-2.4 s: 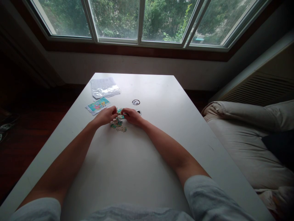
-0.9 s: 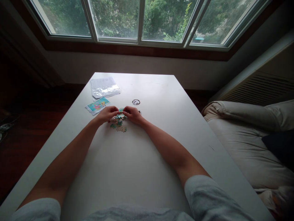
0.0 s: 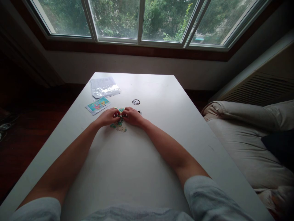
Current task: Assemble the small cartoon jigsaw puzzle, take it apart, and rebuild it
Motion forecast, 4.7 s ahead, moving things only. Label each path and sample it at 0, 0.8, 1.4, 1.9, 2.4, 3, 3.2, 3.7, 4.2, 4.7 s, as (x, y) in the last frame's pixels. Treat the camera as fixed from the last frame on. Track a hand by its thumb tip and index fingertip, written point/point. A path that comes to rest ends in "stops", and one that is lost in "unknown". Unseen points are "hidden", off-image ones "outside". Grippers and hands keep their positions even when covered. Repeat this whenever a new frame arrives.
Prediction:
left hand: (120, 118)/(120, 117) (120, 115)/(120, 116) (115, 113)/(114, 115) (115, 122)/(114, 120) (116, 120)/(114, 121) (119, 117)/(117, 119) (118, 118)/(115, 120) (113, 117)/(110, 116) (113, 126)/(114, 119) (114, 123)/(113, 121)
right hand: (123, 117)/(122, 117) (124, 114)/(121, 114) (120, 119)/(123, 119) (118, 123)/(120, 121) (121, 119)/(121, 118) (122, 114)/(124, 114) (122, 115)/(123, 114) (123, 130)/(123, 123) (123, 119)/(121, 120) (121, 126)/(121, 122)

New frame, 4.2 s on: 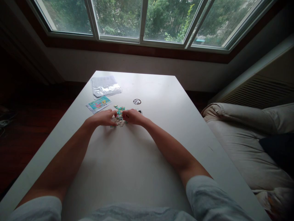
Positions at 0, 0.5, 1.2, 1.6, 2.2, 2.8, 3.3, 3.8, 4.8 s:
left hand: (116, 125)/(116, 118) (117, 122)/(115, 120) (112, 127)/(111, 125) (113, 123)/(112, 124) (116, 115)/(116, 117) (121, 117)/(118, 118) (121, 116)/(120, 114) (121, 116)/(121, 108) (121, 116)/(122, 112)
right hand: (125, 118)/(124, 119) (123, 125)/(124, 121) (124, 117)/(122, 118) (124, 116)/(122, 116) (122, 116)/(120, 116) (122, 116)/(122, 117) (123, 115)/(124, 116) (123, 114)/(123, 110) (126, 115)/(123, 112)

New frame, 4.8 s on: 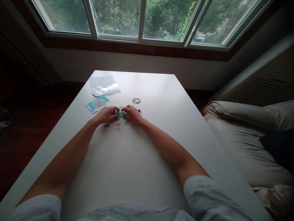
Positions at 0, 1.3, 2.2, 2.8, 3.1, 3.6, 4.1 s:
left hand: (118, 116)/(120, 112) (117, 113)/(117, 113) (113, 120)/(110, 116) (113, 121)/(113, 118) (113, 118)/(113, 118) (116, 114)/(114, 116) (114, 113)/(115, 114)
right hand: (124, 115)/(121, 111) (125, 111)/(123, 109) (118, 125)/(116, 113) (117, 121)/(115, 116) (120, 117)/(117, 116) (122, 114)/(119, 113) (121, 113)/(119, 113)

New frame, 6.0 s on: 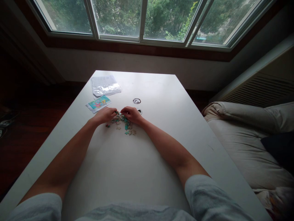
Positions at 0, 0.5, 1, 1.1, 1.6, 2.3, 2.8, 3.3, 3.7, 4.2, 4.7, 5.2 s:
right hand: (124, 114)/(121, 113) (124, 114)/(124, 114) (131, 126)/(134, 124) (131, 129)/(133, 126) (123, 125)/(126, 121) (125, 123)/(127, 120) (127, 122)/(126, 118) (128, 122)/(126, 119) (127, 122)/(124, 119) (127, 122)/(125, 118) (127, 121)/(125, 118) (126, 119)/(126, 116)

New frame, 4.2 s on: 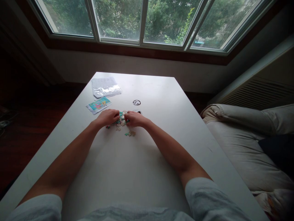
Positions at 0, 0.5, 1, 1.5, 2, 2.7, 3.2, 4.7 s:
right hand: (128, 124)/(126, 121) (128, 124)/(126, 120) (128, 121)/(127, 119) (127, 123)/(126, 118) (124, 121)/(126, 117) (125, 118)/(125, 118) (125, 118)/(123, 119) (128, 121)/(127, 120)

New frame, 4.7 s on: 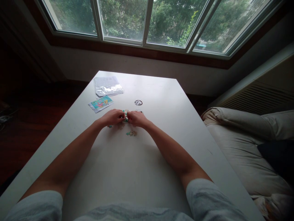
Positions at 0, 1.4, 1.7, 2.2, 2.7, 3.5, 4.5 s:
left hand: (124, 119)/(123, 121) (123, 113)/(123, 112) (124, 114)/(124, 113) (123, 114)/(123, 114) (121, 113)/(120, 113) (122, 116)/(120, 116) (120, 111)/(119, 110)
right hand: (130, 121)/(129, 119) (128, 114)/(127, 114) (127, 115)/(126, 114) (127, 114)/(125, 114) (131, 108)/(130, 107) (133, 105)/(130, 106) (127, 114)/(123, 111)

